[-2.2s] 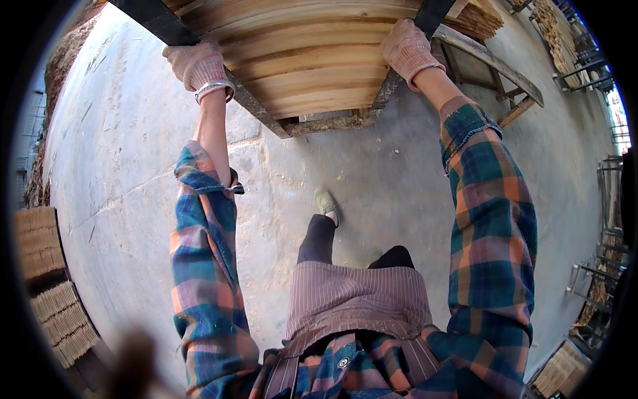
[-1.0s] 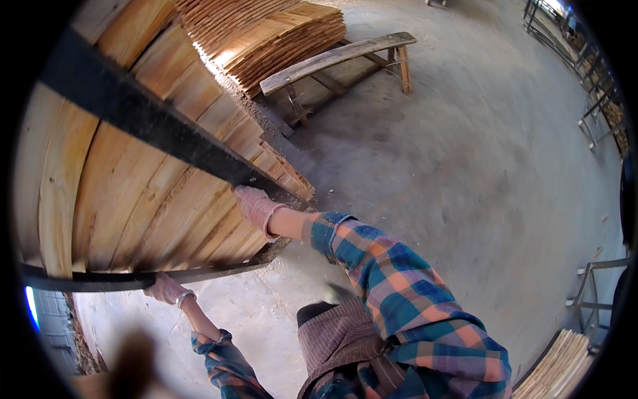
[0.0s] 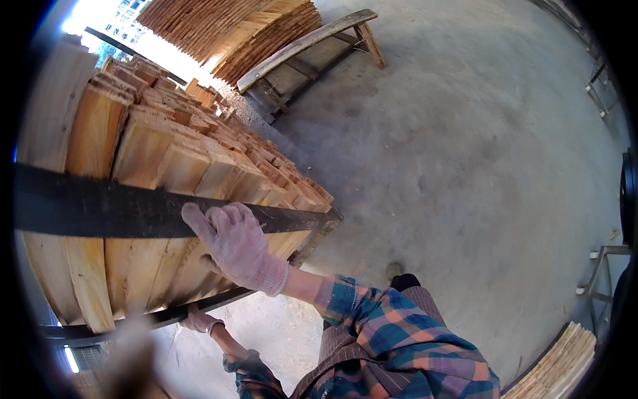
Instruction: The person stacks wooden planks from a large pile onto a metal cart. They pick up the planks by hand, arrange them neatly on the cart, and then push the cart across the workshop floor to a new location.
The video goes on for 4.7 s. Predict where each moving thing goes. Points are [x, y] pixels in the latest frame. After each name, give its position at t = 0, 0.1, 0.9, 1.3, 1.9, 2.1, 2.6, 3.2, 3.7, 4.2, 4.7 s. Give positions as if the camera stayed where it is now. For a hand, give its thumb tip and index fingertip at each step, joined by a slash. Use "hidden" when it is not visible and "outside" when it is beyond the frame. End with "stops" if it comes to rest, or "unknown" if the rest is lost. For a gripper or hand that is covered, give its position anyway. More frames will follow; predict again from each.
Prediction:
metal cart loaded with wooden planks: [159, 195] [163, 197] [178, 204] [182, 208] [184, 196] [186, 202] [171, 207] [172, 188] [188, 181] [206, 177] [184, 180]
left hand: [190, 302]/[183, 309] [192, 305]/[185, 312] [189, 299]/[187, 299] [188, 297]/[182, 306] [192, 303]/[185, 310] [193, 303]/[187, 308] [191, 310]/[187, 315] [194, 306]/[187, 311] [190, 306]/[188, 306] [197, 314]/[195, 313] [190, 320]/[194, 320]
right hand: [210, 260]/[191, 208] [212, 246]/[195, 199] [219, 211]/[217, 178] [222, 219]/[219, 191] [224, 223]/[223, 196] [226, 219]/[225, 192] [216, 231]/[212, 191] [221, 224]/[214, 195] [220, 218]/[214, 194] [213, 217]/[209, 197] [221, 229]/[214, 200]

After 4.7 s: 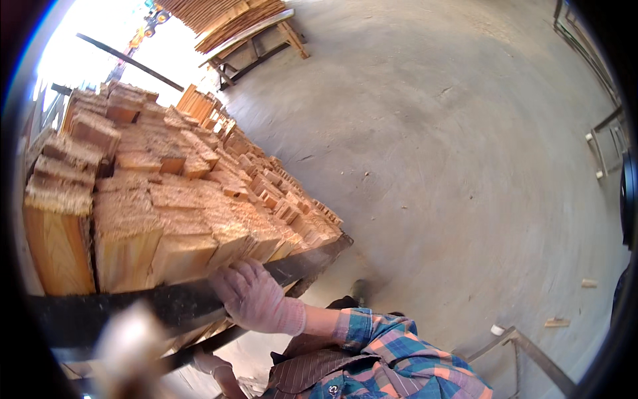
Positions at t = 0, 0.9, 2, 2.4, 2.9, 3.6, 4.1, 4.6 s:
metal cart loaded with wooden planks: [169, 214] [178, 221] [183, 229] [209, 239] [189, 245] [169, 247] [193, 256] [208, 263]
left hand: [193, 347]/[197, 345] [190, 339]/[189, 333] [206, 350]/[204, 349] [216, 350]/[213, 347] [212, 351]/[222, 353] [210, 356]/[213, 359] [228, 353]/[227, 351] [247, 347]/[246, 346]
right hand: [227, 299]/[214, 272] [222, 279]/[215, 253] [248, 256]/[240, 241] [243, 283]/[232, 260] [233, 283]/[226, 269] [236, 282]/[228, 268] [232, 276]/[226, 258] [239, 271]/[233, 257]

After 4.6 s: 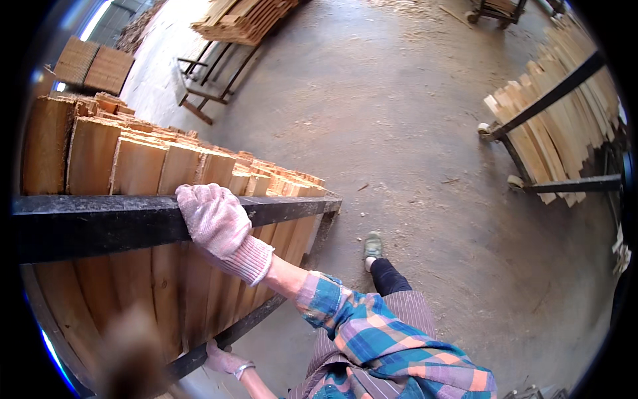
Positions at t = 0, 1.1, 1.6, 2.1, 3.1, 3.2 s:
metal cart loaded with wooden planks: [164, 224] [164, 212] [154, 198] [185, 208] [192, 229] [188, 236]
left hand: [211, 340]/[211, 340] [212, 362]/[215, 362] [234, 335]/[240, 325] [240, 305]/[242, 288] [236, 313]/[239, 311] [226, 304]/[229, 303]
right hand: [191, 210]/[186, 192] [176, 239]/[166, 222] [189, 247]/[176, 236] [277, 61]/[277, 61] [322, 17]/[322, 19] [315, 22]/[312, 25]

